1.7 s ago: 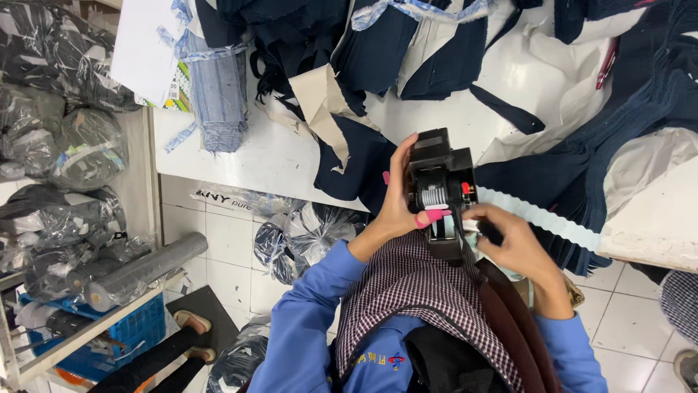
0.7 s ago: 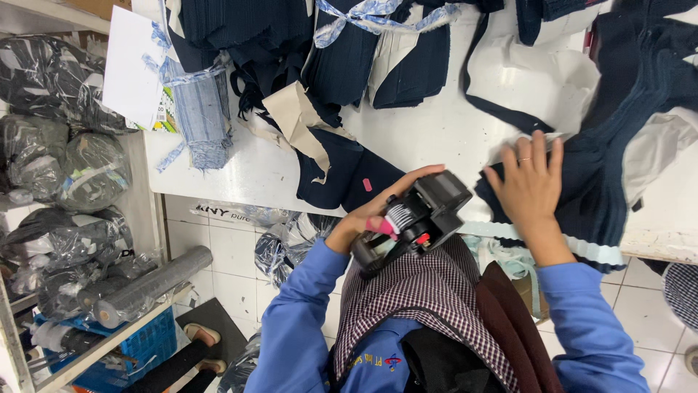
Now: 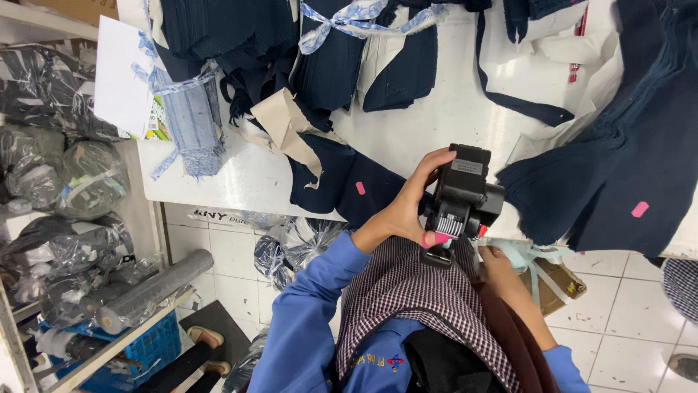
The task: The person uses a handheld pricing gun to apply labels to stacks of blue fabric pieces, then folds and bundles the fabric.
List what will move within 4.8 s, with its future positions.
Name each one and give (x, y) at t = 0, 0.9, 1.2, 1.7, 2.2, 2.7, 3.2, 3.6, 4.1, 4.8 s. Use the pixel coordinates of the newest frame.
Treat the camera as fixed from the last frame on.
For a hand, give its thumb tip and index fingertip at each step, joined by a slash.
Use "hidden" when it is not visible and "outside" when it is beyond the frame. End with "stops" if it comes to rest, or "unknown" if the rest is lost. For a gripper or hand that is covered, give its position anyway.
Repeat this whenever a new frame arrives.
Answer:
black pricing gun: (462, 199) (469, 215) (471, 217) (469, 217) (470, 215) (469, 215) (472, 216) (466, 208) (481, 187) (460, 209)
left hand: (437, 241)/(452, 155) (440, 239)/(440, 231) (440, 242)/(441, 234) (433, 231)/(430, 247) (444, 242)/(440, 235) (442, 240)/(438, 239) (446, 241)/(445, 227) (465, 260)/(448, 170) (386, 211)/(370, 184) (357, 211)/(355, 207)
right hand: (477, 270)/(479, 256) (485, 247)/(501, 217) (487, 250)/(504, 221) (481, 248)/(499, 218) (478, 247)/(498, 216) (482, 248)/(503, 217) (483, 248)/(504, 218) (487, 260)/(505, 197) (496, 234)/(518, 238) (479, 241)/(485, 231)

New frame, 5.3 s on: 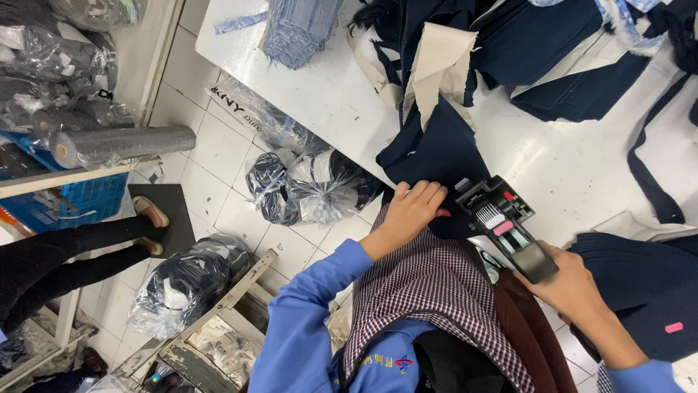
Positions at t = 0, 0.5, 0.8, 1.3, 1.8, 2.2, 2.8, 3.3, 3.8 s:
black pricing gun: (504, 226) (515, 235) (514, 235) (513, 232) (511, 237) (515, 245) (508, 233) (510, 234) (517, 236)
left hand: (444, 203)/(441, 193) (436, 193)/(427, 187) (416, 186)/(422, 184) (428, 192)/(422, 184) (414, 191)/(416, 191) (406, 190)/(407, 182) (439, 209)/(424, 198) (447, 211)/(422, 202) (428, 198)/(422, 200)
right hand: (512, 275)/(522, 267) (522, 279)/(540, 276) (516, 275)/(534, 271) (517, 275)/(535, 274) (516, 276)/(530, 273) (515, 282)/(533, 280) (511, 278)/(524, 273) (514, 279)/(530, 277) (517, 283)/(537, 285)

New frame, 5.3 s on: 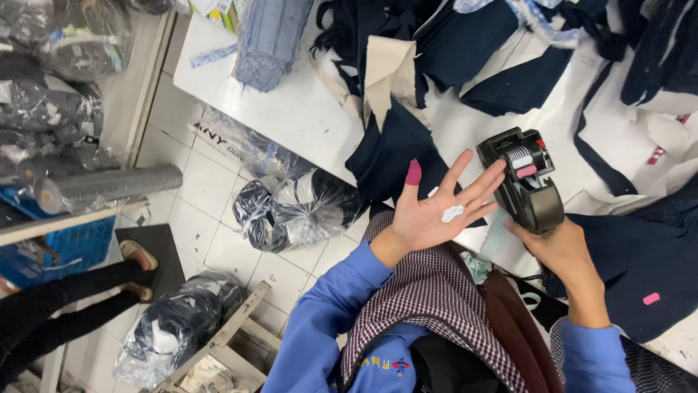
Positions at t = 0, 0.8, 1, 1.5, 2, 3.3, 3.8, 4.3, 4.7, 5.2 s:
black pricing gun: (522, 178) (562, 181) (562, 181) (538, 183) (525, 192) (484, 267) (482, 260) (482, 248) (473, 231) (485, 234)
small navy fabric stack: (395, 158) (395, 158) (395, 158) (395, 158) (395, 158) (413, 168) (406, 165) (402, 161) (403, 159) (401, 154)
left hand: (413, 165)/(468, 154) (458, 114)/(520, 113) (458, 107)/(528, 102) (488, 161)/(495, 181) (484, 202)/(478, 200) (402, 181)/(397, 181) (412, 199)/(415, 196) (384, 182)/(391, 184) (409, 208)/(404, 192) (393, 183)/(392, 191)
right hand: (509, 231)/(551, 206) (503, 203)/(504, 203) (485, 194)/(492, 194) (593, 117)/(555, 119) (505, 240)/(558, 207) (481, 306)/(496, 308) (485, 303)/(501, 305) (481, 281)/(500, 283) stops

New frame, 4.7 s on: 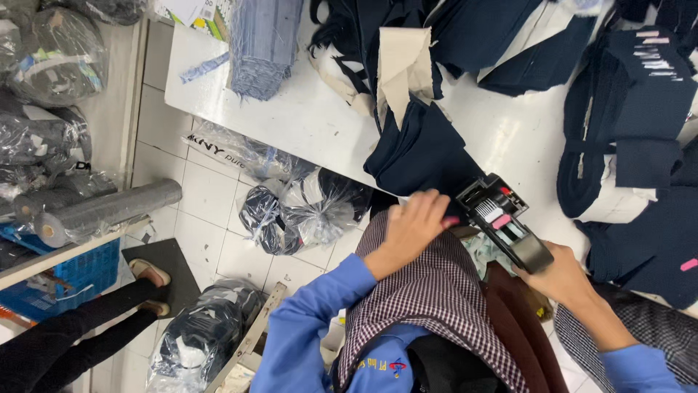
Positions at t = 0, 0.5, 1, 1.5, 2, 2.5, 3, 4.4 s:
black pricing gun: (503, 221) (517, 224) (525, 237) (509, 222) (515, 219) (515, 228) (522, 240) (526, 234)
left hand: (440, 209)/(432, 194) (423, 188)/(421, 196) (422, 198)/(430, 196) (431, 199)/(438, 194) (443, 200)/(436, 191) (422, 199)/(420, 199) (418, 192)/(422, 194) (442, 203)/(444, 212)
right hand: (517, 271)/(533, 267) (518, 272)/(540, 269) (529, 277)/(551, 279) (523, 267)/(544, 265) (524, 270)/(541, 268) (522, 271)/(544, 268) (529, 280)/(550, 280) (538, 281)/(554, 279)

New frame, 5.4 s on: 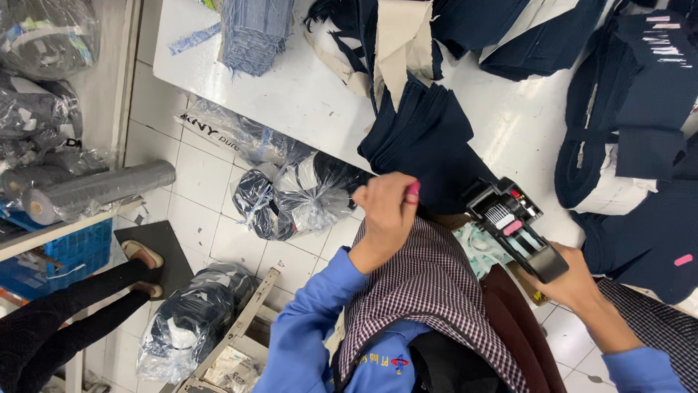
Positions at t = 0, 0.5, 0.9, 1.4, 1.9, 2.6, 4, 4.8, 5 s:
black pricing gun: (514, 227) (518, 231) (528, 238) (514, 224) (538, 243) (524, 207) (532, 181) (537, 132) (534, 140)
small navy fabric stack: (423, 142) (423, 145) (423, 148) (421, 144) (426, 143) (514, 140) stops
left hand: (427, 190)/(428, 186) (420, 191)/(420, 188) (445, 196)/(443, 208) (445, 203)/(445, 205) (426, 183)/(427, 180) (537, 245)/(524, 146) (581, 217)/(553, 91) (540, 56)/(594, 69) (607, 66)/(626, 110)
right hand: (520, 271)/(541, 271) (524, 275)/(544, 277) (535, 282)/(558, 283) (527, 268)/(540, 266) (541, 282)/(561, 286) (499, 250)/(516, 227) (496, 228)/(515, 210) (515, 177)/(530, 192) (629, 160)/(662, 124)

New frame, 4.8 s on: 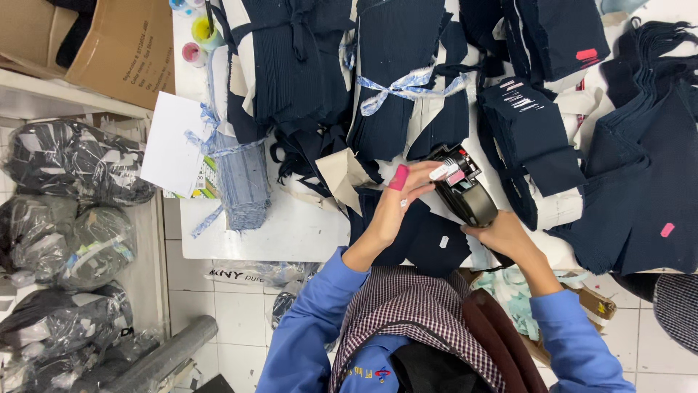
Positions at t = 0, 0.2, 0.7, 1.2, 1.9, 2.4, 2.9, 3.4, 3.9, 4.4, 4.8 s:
black pricing gun: (462, 188) (464, 194) (464, 194) (464, 194) (464, 194) (464, 194) (464, 194) (464, 194) (464, 194) (527, 174) (513, 190)
small navy fabric stack: (420, 235) (420, 235) (420, 235) (420, 235) (420, 235) (420, 235) (420, 235) (420, 235) (397, 227) (416, 249) (409, 251)
beige paper piece: (342, 177) (342, 177) (342, 177) (342, 177) (342, 177) (342, 177) (342, 177) (342, 177) (342, 177) (394, 217) (399, 222)
tied navy bundle with labels: (531, 147) (531, 147) (530, 146) (526, 147) (522, 145) (525, 140) (560, 94) outside (487, 49) (487, 49) hidden
left hand: (401, 174)/(438, 166) (443, 162)/(481, 173) (526, 126)/(512, 110) (530, 148)/(545, 124) (538, 197)/(550, 189) (518, 153)/(498, 89) (381, 196)/(354, 170) (298, 225)/(277, 210) (357, 232)/(344, 221) (416, 265)/(401, 243) (390, 245)/(359, 224)
right hand: (461, 228)/(483, 233) (501, 202)/(509, 171) (561, 106)/(573, 80) (573, 160)/(569, 163) (576, 183)/(604, 182) (520, 185)/(585, 140) (579, 117)/(664, 18) (450, 8)/outside (472, 249)/(497, 224) (518, 223)/(537, 214) (427, 256)/(433, 205)

